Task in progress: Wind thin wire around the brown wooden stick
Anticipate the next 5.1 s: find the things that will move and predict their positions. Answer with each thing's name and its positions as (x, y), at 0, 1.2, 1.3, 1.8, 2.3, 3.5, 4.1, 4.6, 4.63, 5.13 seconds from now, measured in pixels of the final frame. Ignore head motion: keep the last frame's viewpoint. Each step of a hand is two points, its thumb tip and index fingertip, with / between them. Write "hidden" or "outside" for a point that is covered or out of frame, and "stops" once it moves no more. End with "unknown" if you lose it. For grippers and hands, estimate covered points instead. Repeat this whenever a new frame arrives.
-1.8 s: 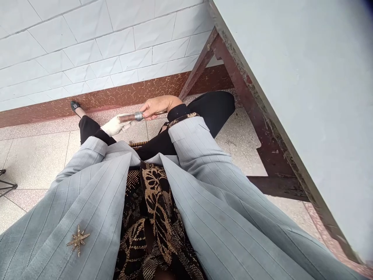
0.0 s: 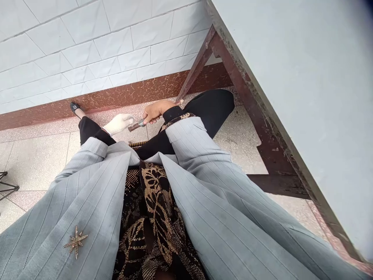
straight brown stick with wire coil: hidden (153, 113) (153, 115) (144, 109) (152, 114) hidden (143, 105) (152, 116) (152, 117) (144, 112)

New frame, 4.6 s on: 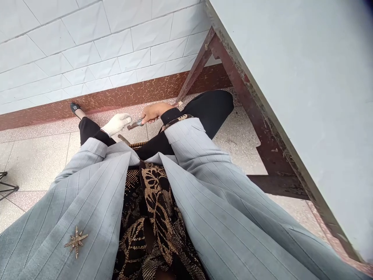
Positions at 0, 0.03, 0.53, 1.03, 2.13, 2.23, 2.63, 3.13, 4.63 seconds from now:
straight brown stick with wire coil: (152, 117) (151, 117) (143, 112) (150, 116) (149, 112) (151, 117) (143, 109) (151, 114) (145, 100)
right hand: (142, 124)/(146, 125) (142, 125)/(146, 126) (134, 116)/(136, 118) (141, 124)/(144, 124) (141, 119)/(144, 118) (141, 126)/(144, 126) (133, 112)/(137, 114) (141, 120)/(146, 120) (132, 97)/(139, 103)

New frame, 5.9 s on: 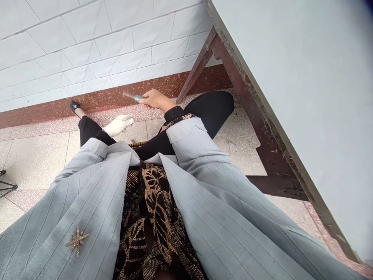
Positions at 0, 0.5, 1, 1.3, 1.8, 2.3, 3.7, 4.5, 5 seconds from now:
straight brown stick with wire coil: (147, 102) (152, 118) (144, 108) (148, 108) (148, 120) (143, 110) (147, 106) (144, 103) (152, 116)
left hand: (137, 119)/(134, 126) (132, 120)/(131, 123) (132, 114)/(129, 120) (135, 121)/(133, 126) (133, 119)/(129, 123) (133, 117)/(131, 124) (134, 122)/(132, 126) (134, 118)/(132, 124) (132, 123)/(131, 126)
right hand: (135, 103)/(139, 105) (143, 127)/(149, 126) (134, 111)/(138, 114) (138, 114)/(142, 114) (137, 129)/(144, 128) (132, 113)/(137, 115) (138, 110)/(141, 111) (132, 101)/(140, 105) (142, 123)/(148, 122)

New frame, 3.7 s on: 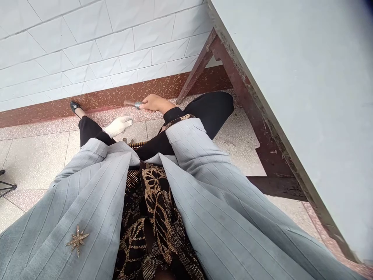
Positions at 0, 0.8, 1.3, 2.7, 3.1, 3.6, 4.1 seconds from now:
straight brown stick with wire coil: (147, 106) (144, 104) (152, 116) (148, 121) (147, 100) (152, 117) (144, 111)
left hand: (134, 123)/(132, 126) (134, 118)/(132, 124) (132, 123)/(131, 126) (133, 120)/(131, 122) (132, 115)/(130, 121) (132, 120)/(131, 123) (133, 114)/(131, 120)
right hand: (138, 110)/(141, 111) (132, 101)/(140, 105) (142, 123)/(148, 122) (138, 127)/(142, 128) (134, 96)/(138, 102) (143, 125)/(148, 125) (132, 113)/(136, 116)

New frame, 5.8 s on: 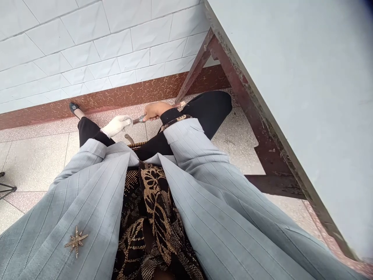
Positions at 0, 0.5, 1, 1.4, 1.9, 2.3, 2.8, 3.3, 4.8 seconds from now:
straight brown stick with wire coil: (153, 115) (140, 103) (149, 112) (142, 110) (143, 105) (152, 121) (138, 112) (137, 109) (126, 134)
hooked brown wooden stick: (129, 139) (129, 139) (129, 139) (129, 139) (128, 135) (127, 137) (138, 130) (132, 134) (123, 115)
left hand: (133, 122)/(131, 126) (129, 113)/(127, 119) (131, 122)/(129, 125) (130, 113)/(128, 119) (128, 120)/(128, 123) (130, 125)/(130, 128) (129, 130)/(134, 129) (126, 129)/(130, 125) (115, 115)/(116, 107)
right hand: (144, 122)/(148, 121) (127, 102)/(134, 106) (139, 118)/(143, 118) (131, 116)/(137, 118) (133, 107)/(136, 108) (143, 129)/(148, 129) (131, 113)/(133, 115) (129, 109)/(133, 111) (125, 117)/(124, 118)

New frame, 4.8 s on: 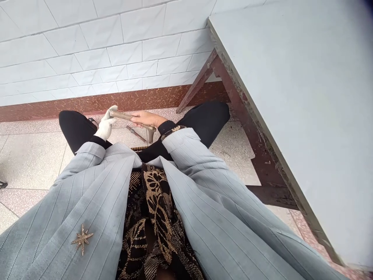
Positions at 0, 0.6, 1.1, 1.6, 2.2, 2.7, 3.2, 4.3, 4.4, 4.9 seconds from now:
hooked brown wooden stick: (133, 120) (128, 121) (129, 123) (137, 132) (137, 119) (138, 131) (135, 125) (138, 134) (137, 133) (137, 122)
left hand: (120, 118)/(122, 110) (120, 114)/(121, 121) (125, 124)/(125, 126) (125, 128)/(126, 129) (129, 130)/(129, 133) (128, 132)/(129, 134) (128, 131)/(128, 132) (127, 133)/(129, 134) (126, 130)/(128, 132) (129, 130)/(129, 133)
right hand: (129, 121)/(129, 122) (127, 123)/(123, 118) (129, 126)/(121, 118) (141, 135)/(133, 133) (137, 122)/(129, 116) (142, 133)/(136, 132) (137, 129)/(127, 125) (139, 136)/(134, 135) (142, 136)/(134, 134) (135, 124)/(126, 117)

